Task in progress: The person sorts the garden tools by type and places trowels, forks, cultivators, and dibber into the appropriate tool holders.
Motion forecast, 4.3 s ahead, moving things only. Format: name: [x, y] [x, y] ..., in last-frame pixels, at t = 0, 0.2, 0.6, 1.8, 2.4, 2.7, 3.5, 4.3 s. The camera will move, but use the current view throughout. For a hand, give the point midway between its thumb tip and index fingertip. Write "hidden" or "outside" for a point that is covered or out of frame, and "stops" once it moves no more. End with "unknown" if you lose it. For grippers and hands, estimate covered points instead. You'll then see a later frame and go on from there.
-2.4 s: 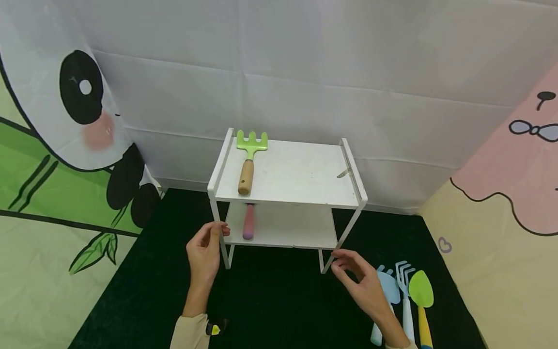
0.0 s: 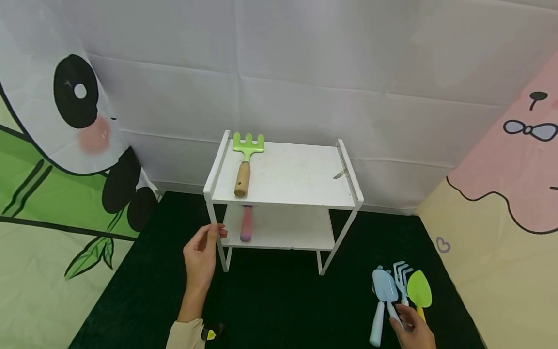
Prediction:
light blue trowel: [389, 302] [389, 302] [388, 302] [382, 306] [373, 300] [370, 299] [353, 291] [330, 277]
right hand: [384, 310] [387, 313] [385, 318] [376, 318] [368, 315] [366, 315] [350, 308] [325, 289]

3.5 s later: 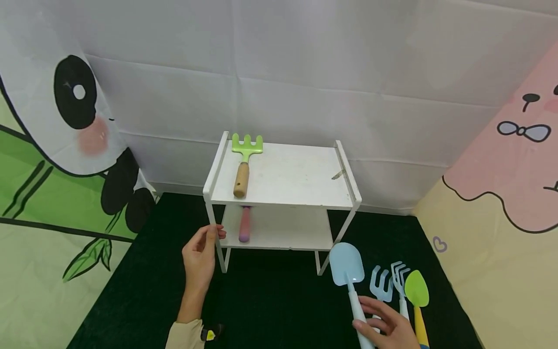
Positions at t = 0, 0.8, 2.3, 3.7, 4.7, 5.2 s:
light blue trowel: [351, 289] [328, 274] [302, 243] [284, 225] [278, 219] [278, 219]
right hand: [348, 307] [324, 289] [293, 252] [276, 225] [269, 218] [270, 218]

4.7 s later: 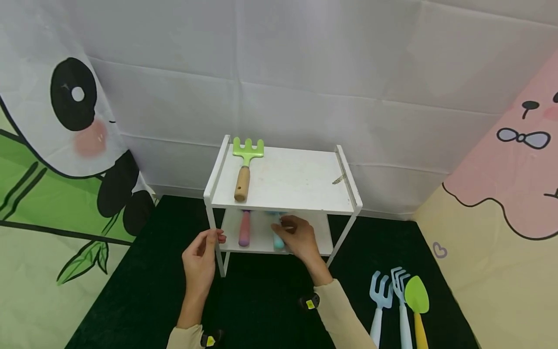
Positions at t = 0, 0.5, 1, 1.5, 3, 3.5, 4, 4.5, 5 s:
right hand: [269, 222] [270, 221] [275, 226] [283, 233] [314, 262] [328, 273] [345, 284] [358, 296] [367, 308]

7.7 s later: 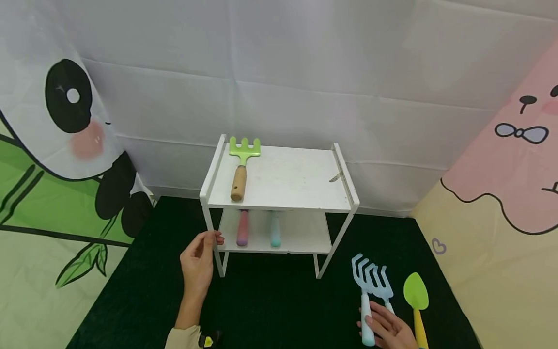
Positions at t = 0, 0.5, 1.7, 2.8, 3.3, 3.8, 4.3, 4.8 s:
light blue hand rake: [364, 296] [367, 292] [358, 293] [330, 262] [320, 242] [310, 223] [302, 202] [297, 187]
right hand: [358, 307] [360, 306] [353, 310] [328, 282] [319, 262] [310, 242] [302, 219] [294, 200]

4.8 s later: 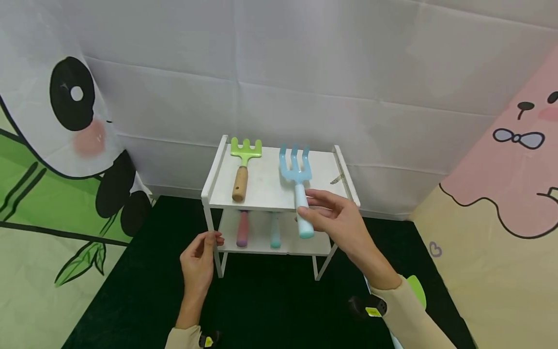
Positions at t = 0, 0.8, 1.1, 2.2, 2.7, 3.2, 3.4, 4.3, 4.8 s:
light blue hand rake: [300, 188] [290, 175] [289, 173] stops
right hand: [296, 202] [284, 183] [281, 179] [278, 182] [287, 188] [295, 200] [297, 207] [314, 232] [322, 245]

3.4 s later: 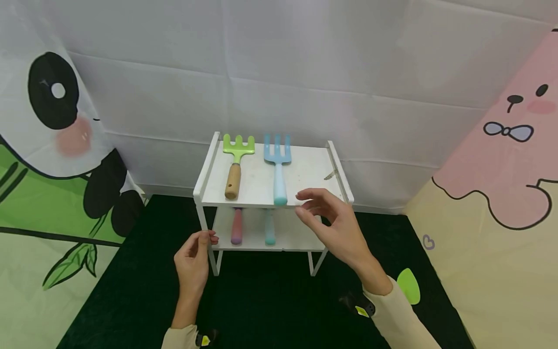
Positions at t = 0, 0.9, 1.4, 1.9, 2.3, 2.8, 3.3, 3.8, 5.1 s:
right hand: [291, 205] [309, 230] [316, 242] [322, 252] [328, 260] [337, 268] [347, 276] [359, 284] [376, 313]

